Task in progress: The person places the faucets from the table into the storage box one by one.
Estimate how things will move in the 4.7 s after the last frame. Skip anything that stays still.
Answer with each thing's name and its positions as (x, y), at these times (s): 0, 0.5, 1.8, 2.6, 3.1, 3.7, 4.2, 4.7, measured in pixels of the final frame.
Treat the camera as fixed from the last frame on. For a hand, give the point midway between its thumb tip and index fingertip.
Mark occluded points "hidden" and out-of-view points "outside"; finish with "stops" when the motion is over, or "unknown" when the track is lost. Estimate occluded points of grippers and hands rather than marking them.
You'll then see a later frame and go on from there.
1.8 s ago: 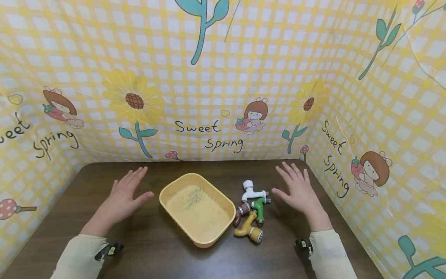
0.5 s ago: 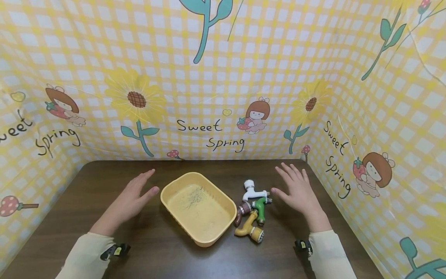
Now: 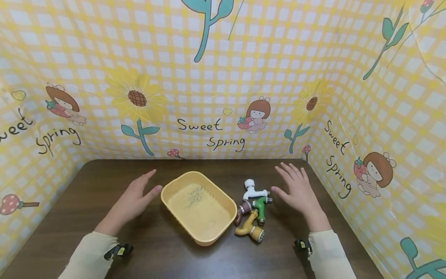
left hand: (152, 177) (152, 177) (157, 183) (158, 184) (159, 185) stops

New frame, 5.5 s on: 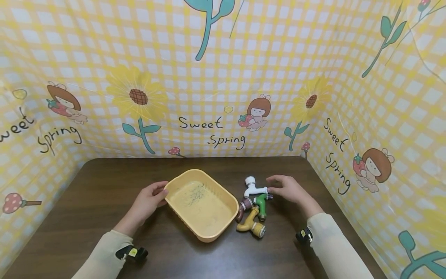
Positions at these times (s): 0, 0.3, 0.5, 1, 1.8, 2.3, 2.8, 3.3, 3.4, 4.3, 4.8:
white plastic faucet: (252, 188) (252, 188) (252, 188) (252, 188) (252, 188) (253, 189) (253, 187) (253, 185) (253, 185) (248, 178) (245, 176)
right hand: (259, 184) (258, 185) (258, 185) (256, 187) (255, 188) (256, 190) (256, 189) (256, 184) (255, 184) (253, 177) (250, 174)

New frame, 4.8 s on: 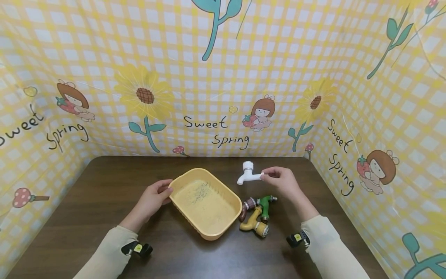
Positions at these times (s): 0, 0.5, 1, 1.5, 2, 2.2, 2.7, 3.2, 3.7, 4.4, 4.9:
white plastic faucet: (249, 176) (243, 175) (237, 175) (234, 177) (230, 177) (227, 177) (223, 177) (219, 178) (213, 179) (208, 179) (202, 180)
right hand: (253, 174) (248, 173) (243, 173) (239, 173) (235, 173) (233, 174) (228, 173) (224, 174) (218, 174) (212, 174) (206, 174)

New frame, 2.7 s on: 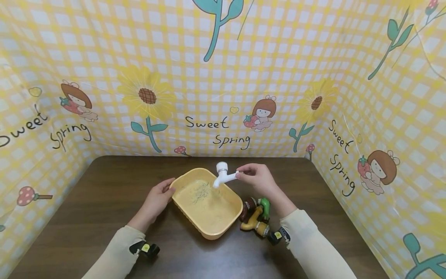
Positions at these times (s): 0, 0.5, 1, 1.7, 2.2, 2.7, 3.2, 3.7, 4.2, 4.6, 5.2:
white plastic faucet: (224, 177) (220, 177) (214, 179) (209, 179) (203, 179) (198, 181) (193, 187) (189, 189) (187, 190) (186, 191) (186, 194)
right hand: (229, 173) (225, 173) (219, 174) (213, 174) (207, 173) (201, 175) (196, 181) (192, 183) (188, 183) (187, 184) (186, 186)

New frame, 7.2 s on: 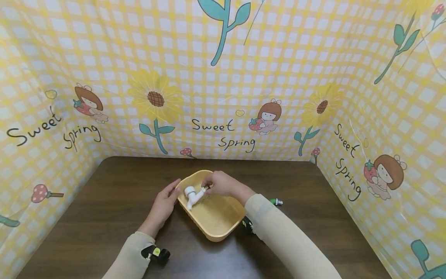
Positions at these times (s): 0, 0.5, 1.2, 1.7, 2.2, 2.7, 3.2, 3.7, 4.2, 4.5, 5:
right hand: (197, 190) (197, 190) (198, 191) (197, 189) (200, 188) (204, 186) (210, 184) (219, 183) (226, 183) (230, 183) (239, 184)

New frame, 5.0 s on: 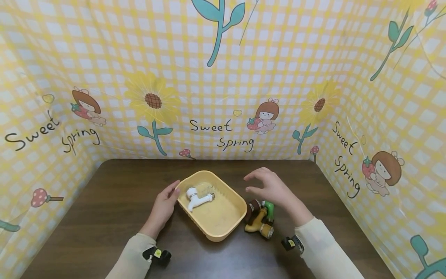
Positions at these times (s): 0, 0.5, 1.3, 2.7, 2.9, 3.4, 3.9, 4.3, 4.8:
right hand: (238, 184) (245, 186) (254, 187) (265, 186) (265, 185) (267, 186) (268, 188) (269, 190) (269, 194)

